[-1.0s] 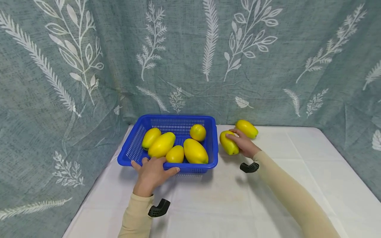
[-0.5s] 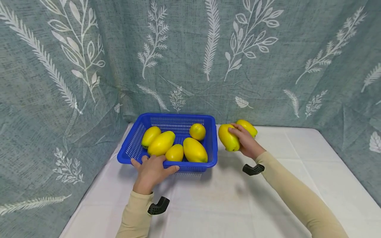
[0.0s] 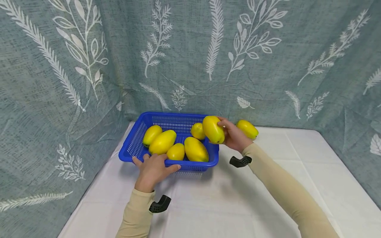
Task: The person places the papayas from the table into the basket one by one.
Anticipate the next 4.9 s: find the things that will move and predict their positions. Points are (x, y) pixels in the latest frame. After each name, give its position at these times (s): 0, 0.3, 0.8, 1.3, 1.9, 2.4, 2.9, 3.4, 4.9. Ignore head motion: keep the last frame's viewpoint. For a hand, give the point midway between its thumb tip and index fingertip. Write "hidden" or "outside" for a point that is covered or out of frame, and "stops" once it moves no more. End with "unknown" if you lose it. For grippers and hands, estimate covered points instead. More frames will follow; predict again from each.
yellow papaya with green tip: (213, 130) (192, 130) (178, 139) (182, 135) stops
yellow papaya with green tip: (248, 130) (248, 130) (248, 130) (248, 130) (248, 130) (248, 130) (248, 130) (241, 130) (236, 124)
right hand: (207, 120) (187, 121) (177, 130) (183, 129) (232, 107) (250, 126) (248, 117) (234, 123) (231, 116)

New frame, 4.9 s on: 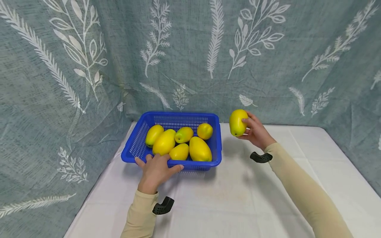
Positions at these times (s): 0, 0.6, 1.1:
yellow papaya with green tip: (238, 123) (199, 134) (183, 142)
right hand: (233, 115) (194, 124) (178, 134)

